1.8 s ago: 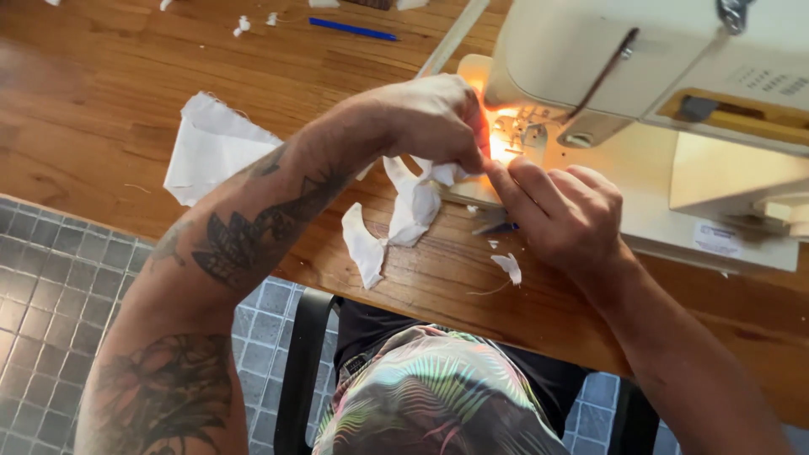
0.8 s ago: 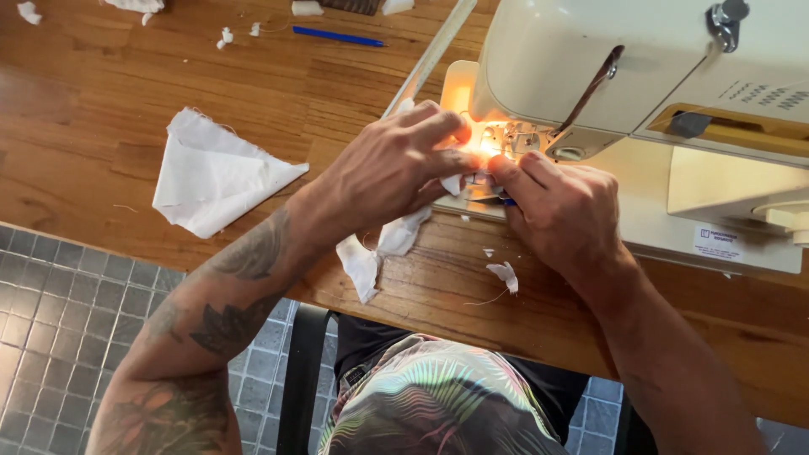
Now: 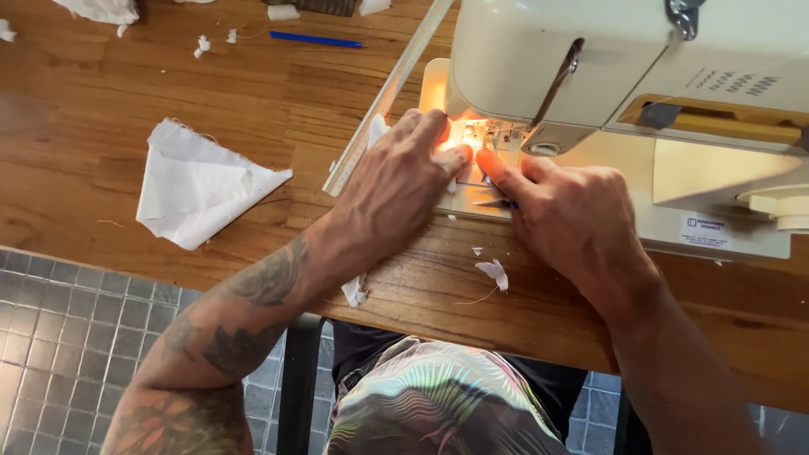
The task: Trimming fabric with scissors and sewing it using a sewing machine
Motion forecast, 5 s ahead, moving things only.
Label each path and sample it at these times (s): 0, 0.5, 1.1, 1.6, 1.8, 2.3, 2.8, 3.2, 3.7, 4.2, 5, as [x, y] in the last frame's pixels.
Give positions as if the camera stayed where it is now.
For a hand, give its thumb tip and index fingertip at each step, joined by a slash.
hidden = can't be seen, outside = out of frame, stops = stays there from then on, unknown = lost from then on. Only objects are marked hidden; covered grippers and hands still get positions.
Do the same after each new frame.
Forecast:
white stuffed fabric piece: [377, 227] [368, 244] [368, 250] [367, 240] [360, 235] [354, 224] [341, 207] [338, 200] [334, 197] [336, 204] [413, 271]
small dark thread snips: [498, 197] [498, 199] [528, 189] [468, 219] [453, 193] [452, 190] [414, 186] [362, 262] [387, 163] [362, 192] [543, 305]
left hand: [462, 163]/[448, 166] [459, 159]/[456, 162] [463, 148]/[462, 137] [420, 157]/[416, 147] [405, 162]/[405, 151] [377, 148]/[385, 133] [356, 134]/[352, 121] [334, 124]/[326, 112] [329, 121]/[320, 109] [332, 121]/[324, 106] [465, 251]/[473, 221]
right hand: [496, 184]/[476, 151] [512, 188]/[483, 153] [539, 191]/[506, 152] [460, 196]/[466, 153] [439, 187]/[473, 133] [401, 210]/[483, 189] [370, 232]/[464, 114] [370, 220]/[378, 182] [412, 158]/[433, 108] [377, 178]/[394, 119] [493, 254]/[498, 240]

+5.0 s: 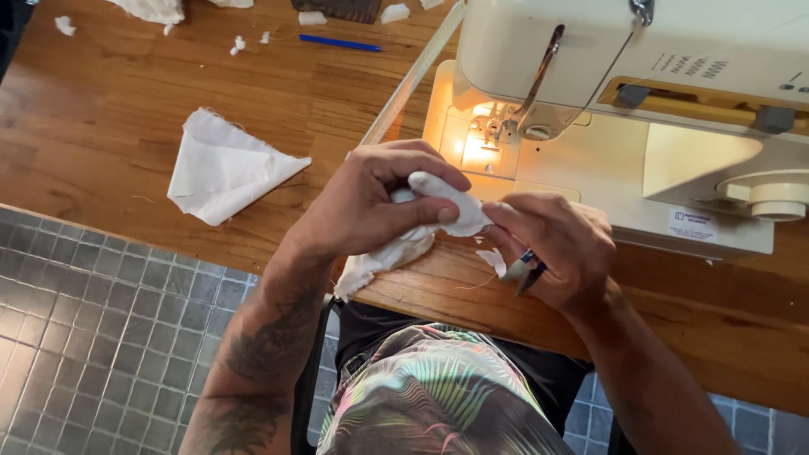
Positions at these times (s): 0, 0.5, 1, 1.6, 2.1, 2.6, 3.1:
white stuffed fabric piece: [411, 234] [408, 225] [428, 201] [429, 190] stops
small dark thread snips: [527, 269] [486, 207] [504, 190] [580, 162] [564, 197] [548, 231] [533, 265]
left hand: [457, 215]/[466, 190] [469, 166]/[464, 153] [460, 141]/[447, 129] [471, 123]/[443, 117] [473, 126]/[445, 114] [474, 123]/[441, 113] [474, 129]/[441, 119]
right hand: [484, 224]/[489, 209] [489, 182]/[481, 176] [510, 187]/[489, 162] [567, 154]/[555, 163] [575, 153]/[563, 135] [569, 147]/[566, 107] [540, 274]/[530, 244]

